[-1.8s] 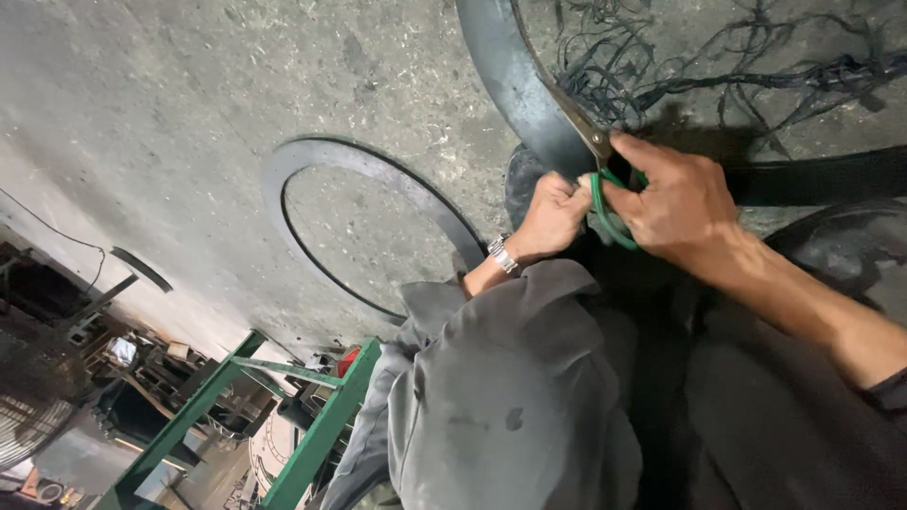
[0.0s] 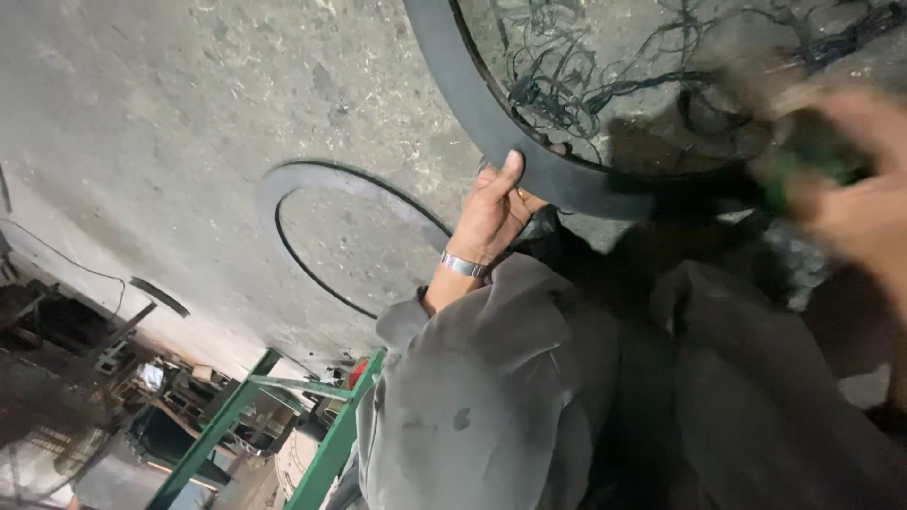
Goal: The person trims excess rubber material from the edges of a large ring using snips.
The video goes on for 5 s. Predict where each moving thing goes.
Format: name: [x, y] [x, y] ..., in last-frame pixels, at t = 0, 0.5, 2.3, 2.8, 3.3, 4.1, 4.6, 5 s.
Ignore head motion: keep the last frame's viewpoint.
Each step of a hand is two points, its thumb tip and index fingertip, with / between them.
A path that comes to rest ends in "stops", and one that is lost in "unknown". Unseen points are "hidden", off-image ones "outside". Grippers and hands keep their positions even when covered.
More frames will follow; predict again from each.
large black rubber ring: [553, 176] [546, 178] [545, 142] [548, 169] [553, 187] [536, 174] [517, 159] [506, 147]
green-handled snips: [794, 142] [649, 197] hidden hidden [799, 155] [648, 208] [593, 190] [545, 155]
left hand: [512, 155]/[539, 153] [520, 171]/[538, 161] [498, 129]/[512, 118] [464, 109]/[492, 105] [532, 182]/[549, 178] [540, 187]/[557, 182] [551, 185]/[557, 192] [564, 195]/[558, 218]
right hand: [747, 227]/[751, 165] [675, 235]/[661, 194] unknown

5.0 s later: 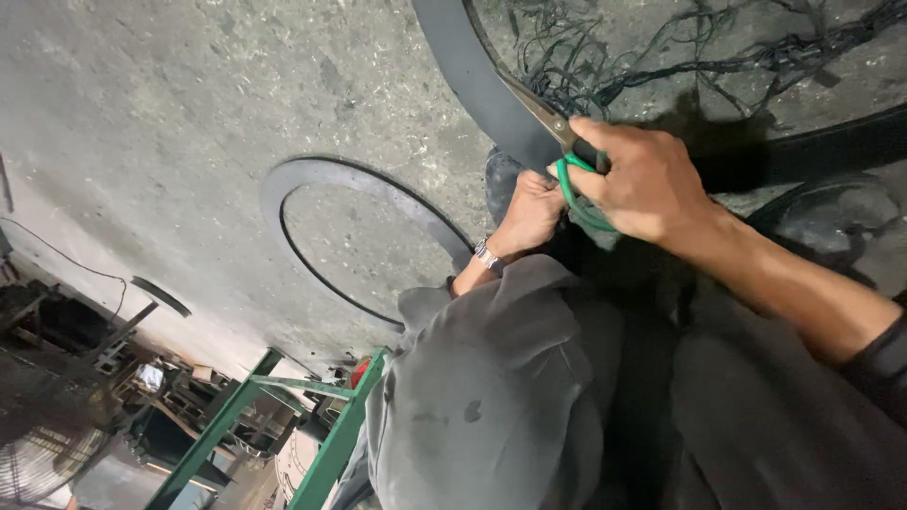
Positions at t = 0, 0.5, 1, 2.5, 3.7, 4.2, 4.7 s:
large black rubber ring: [522, 133] [555, 159] [527, 137] [534, 107] [558, 166] [571, 166] [566, 175]
green-handled snips: [567, 139] [658, 195] [593, 163] [651, 186] outside hidden hidden
left hand: [578, 185]/[571, 208] [523, 146]/[551, 141] [546, 160]/[565, 145] [469, 95]/[519, 68] [416, 90]/[467, 49] [466, 59]/[489, 61] [516, 152]/[546, 145]
right hand: [577, 180]/[570, 153] [670, 233]/[672, 174] [600, 208]/[603, 194] [663, 224]/[672, 168] outside unknown

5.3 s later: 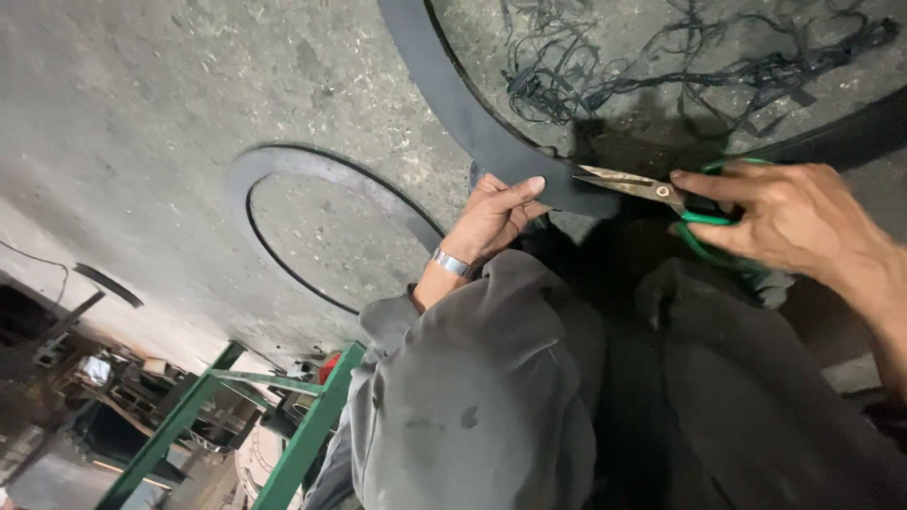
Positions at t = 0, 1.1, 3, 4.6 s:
large black rubber ring: [531, 164] [499, 148] [550, 174] [502, 143]
green-handled snips: [670, 195] [577, 174] [810, 152] [571, 169]
left hand: [536, 181]/[549, 172] [550, 185]/[555, 171] [523, 163]/[549, 162] [560, 187]/[550, 213]
right hand: [695, 234]/[691, 182] [588, 213]/[585, 198] [788, 182]/[808, 127] [580, 215]/[578, 193]

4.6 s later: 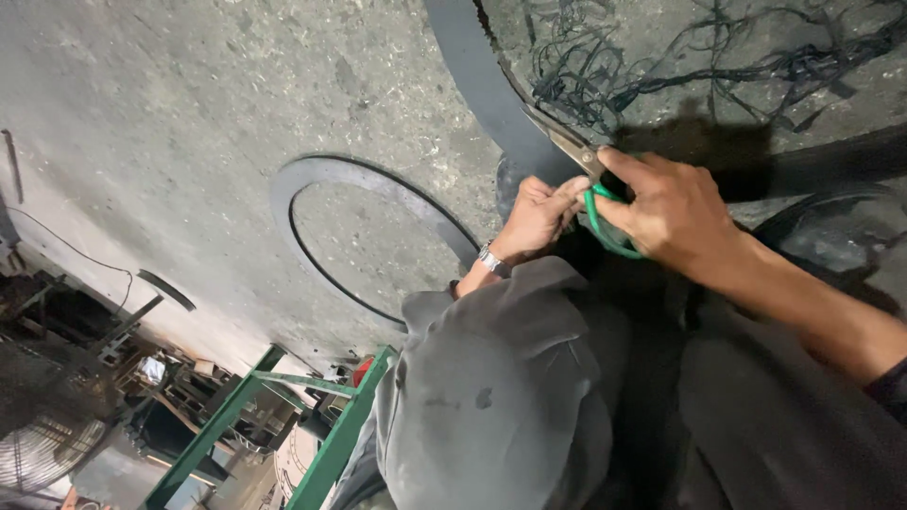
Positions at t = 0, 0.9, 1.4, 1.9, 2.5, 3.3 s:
large black rubber ring: [524, 142] [567, 154] [582, 160] [587, 164] [579, 163] [540, 143]
green-handled snips: [591, 164] hidden hidden [848, 133] [693, 181] [634, 171]
left hand: [580, 186]/[569, 211] [461, 88]/[488, 76] [489, 77]/[509, 74] [547, 144]/[577, 146] [554, 155]/[574, 157] [561, 162]/[579, 156]

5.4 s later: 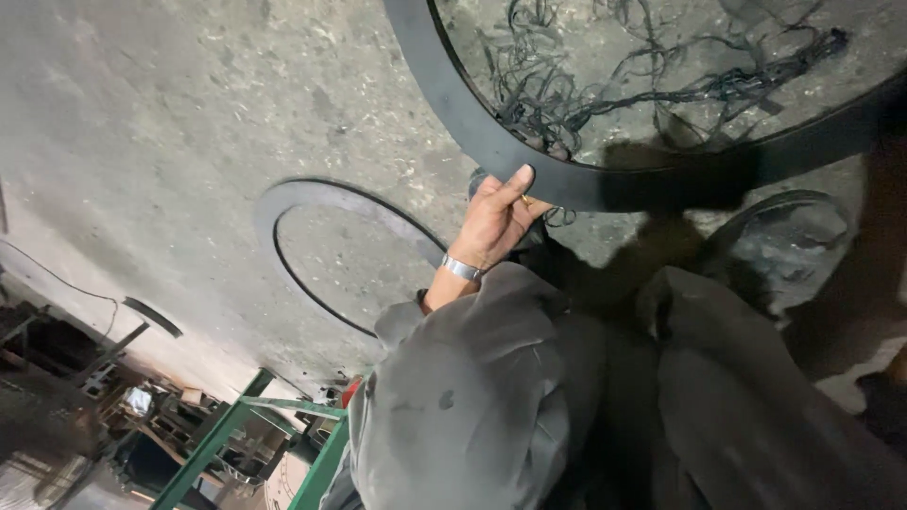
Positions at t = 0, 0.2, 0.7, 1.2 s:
large black rubber ring: [560, 183] [555, 182] [529, 176] [508, 145]
green-handled snips: hidden [702, 180] [634, 206] [554, 165]
left hand: [522, 166]/[539, 154] [526, 174]/[544, 159] [544, 191]/[560, 190] [577, 216]/[583, 215]
right hand: outside/[901, 132] [831, 178]/[801, 153] [652, 244]/[650, 196] [560, 203]/[553, 183]

